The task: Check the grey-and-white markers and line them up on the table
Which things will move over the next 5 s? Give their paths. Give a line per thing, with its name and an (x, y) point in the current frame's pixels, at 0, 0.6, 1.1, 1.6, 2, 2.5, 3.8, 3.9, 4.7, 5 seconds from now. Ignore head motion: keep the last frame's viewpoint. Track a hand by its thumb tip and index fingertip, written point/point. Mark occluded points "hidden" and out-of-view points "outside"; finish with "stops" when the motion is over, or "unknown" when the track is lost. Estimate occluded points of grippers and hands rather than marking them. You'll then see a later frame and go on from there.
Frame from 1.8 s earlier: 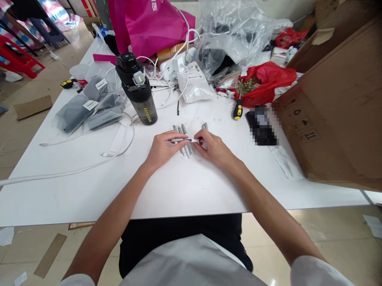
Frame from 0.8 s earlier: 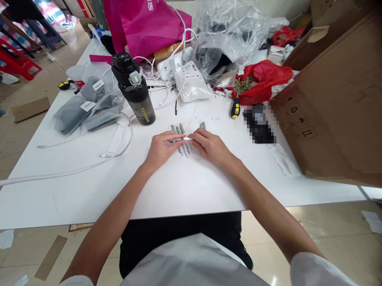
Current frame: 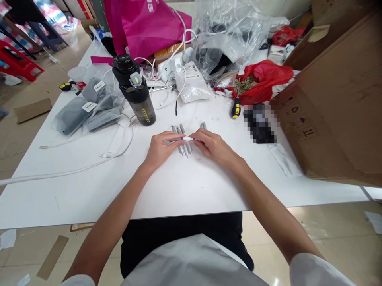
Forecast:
right hand: (193, 142)/(188, 141) (192, 142)/(192, 137) (196, 134)/(198, 141) (197, 132)/(198, 137) (197, 134)/(198, 136) (196, 137)/(196, 131) (199, 133)/(196, 127) (199, 133)/(200, 134) stops

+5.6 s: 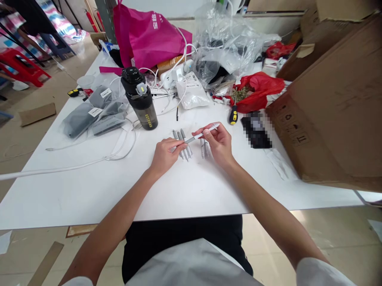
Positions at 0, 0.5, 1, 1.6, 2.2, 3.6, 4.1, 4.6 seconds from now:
grey-and-white marker: (195, 137) (228, 132) (228, 132) (229, 132) (248, 143) (208, 142) (208, 137) (208, 137)
grey-and-white marker: (177, 143) (177, 143) (179, 145) (172, 141) (171, 140) (174, 138) (177, 137) (182, 136)
left hand: (188, 144)/(188, 146) (184, 143)/(184, 140) (184, 146)/(183, 145) (176, 143)/(172, 141) (173, 143)/(169, 145) (175, 132)/(178, 132) (178, 134)/(176, 136) (181, 136)/(180, 134)
right hand: (205, 130)/(205, 130) (245, 107)/(235, 127) (248, 109)/(236, 132) (248, 111)/(237, 132) (272, 120)/(262, 141) (213, 150)/(207, 141) (205, 137)/(200, 133) (187, 143)/(188, 144)

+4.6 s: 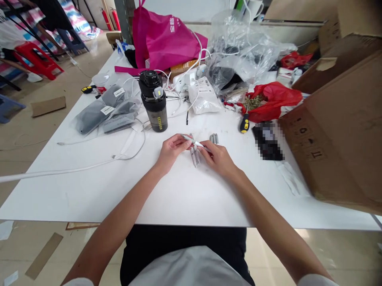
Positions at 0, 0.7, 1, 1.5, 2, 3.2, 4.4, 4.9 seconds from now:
left hand: (194, 142)/(193, 139) (191, 139)/(190, 140) (192, 139)/(183, 142) (193, 140)/(190, 135) (193, 140)/(188, 135) (192, 137)/(183, 145) (178, 129)/(174, 135) (199, 147)/(194, 143)
right hand: (199, 149)/(198, 150) (197, 153)/(195, 154) (196, 154)/(193, 156) (198, 152)/(197, 152) (200, 152)/(197, 150) (201, 150)/(201, 148) (204, 146)/(200, 145) (202, 150)/(197, 149)

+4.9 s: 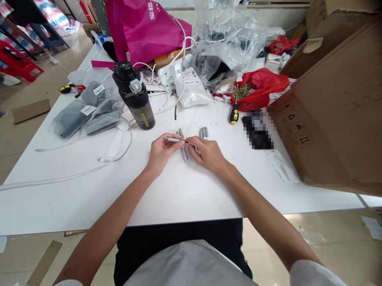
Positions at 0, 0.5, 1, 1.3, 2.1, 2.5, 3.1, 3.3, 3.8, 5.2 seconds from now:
grey-and-white marker: (184, 142) (183, 143) (183, 142) (183, 142) (184, 142) (184, 141) (183, 140) (183, 141) (185, 137) (195, 136)
left hand: (185, 143)/(180, 139) (187, 144)/(183, 142) (186, 142)/(183, 143) (186, 141)/(183, 141) (186, 141)/(184, 139) (185, 141)/(184, 139) (183, 139)/(182, 138) (183, 139)/(182, 138) (169, 129)/(171, 131) (188, 144)/(187, 140)
right hand: (189, 145)/(185, 144) (189, 146)/(185, 144) (187, 147)/(187, 145) (187, 146)/(189, 143) (188, 145)/(187, 144) (187, 146)/(187, 144) (187, 144)/(188, 144) (189, 140)/(192, 150) (189, 139)/(190, 141) (218, 116)/(215, 127)

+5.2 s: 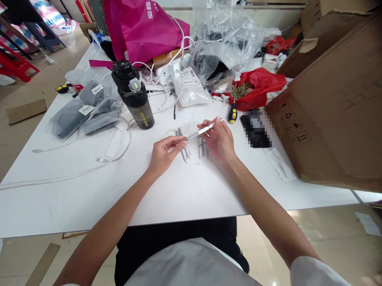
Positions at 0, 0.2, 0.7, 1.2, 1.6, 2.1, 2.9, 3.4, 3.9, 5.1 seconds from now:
grey-and-white marker: (195, 135) (216, 131) (228, 132) (227, 129) (221, 143) (210, 143) (209, 136) stops
grey-and-white marker: (181, 148) (181, 148) (181, 148) (180, 147) (173, 147) (170, 138) (174, 134) (182, 138) (182, 140) (178, 137)
left hand: (187, 143)/(186, 139) (180, 135)/(181, 137) (184, 142)/(184, 144) (182, 146)/(183, 145) (179, 146)/(176, 145) (173, 142)/(172, 138) (178, 137)/(173, 133) (175, 133)/(179, 126) (177, 136)/(175, 129) (175, 131)/(169, 138)
right hand: (218, 115)/(214, 125) (230, 106)/(224, 120) (246, 109)/(239, 128) (258, 99)/(237, 121) (218, 146)/(216, 138) (208, 157)/(205, 143) (174, 143)/(172, 135) (183, 141)/(183, 144) (182, 144)/(183, 147) (184, 140)/(182, 140)

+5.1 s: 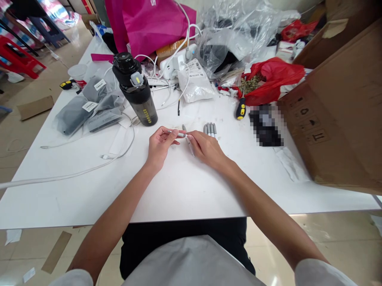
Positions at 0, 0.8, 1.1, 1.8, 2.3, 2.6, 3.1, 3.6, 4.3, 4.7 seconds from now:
left hand: (179, 128)/(173, 136) (167, 122)/(164, 130) (164, 120)/(162, 129) (186, 136)/(182, 134) (186, 136)/(182, 134) (187, 137)/(183, 135) (186, 136)/(183, 135) (184, 135)/(182, 134) (182, 133)/(182, 132) (181, 132)/(181, 133)

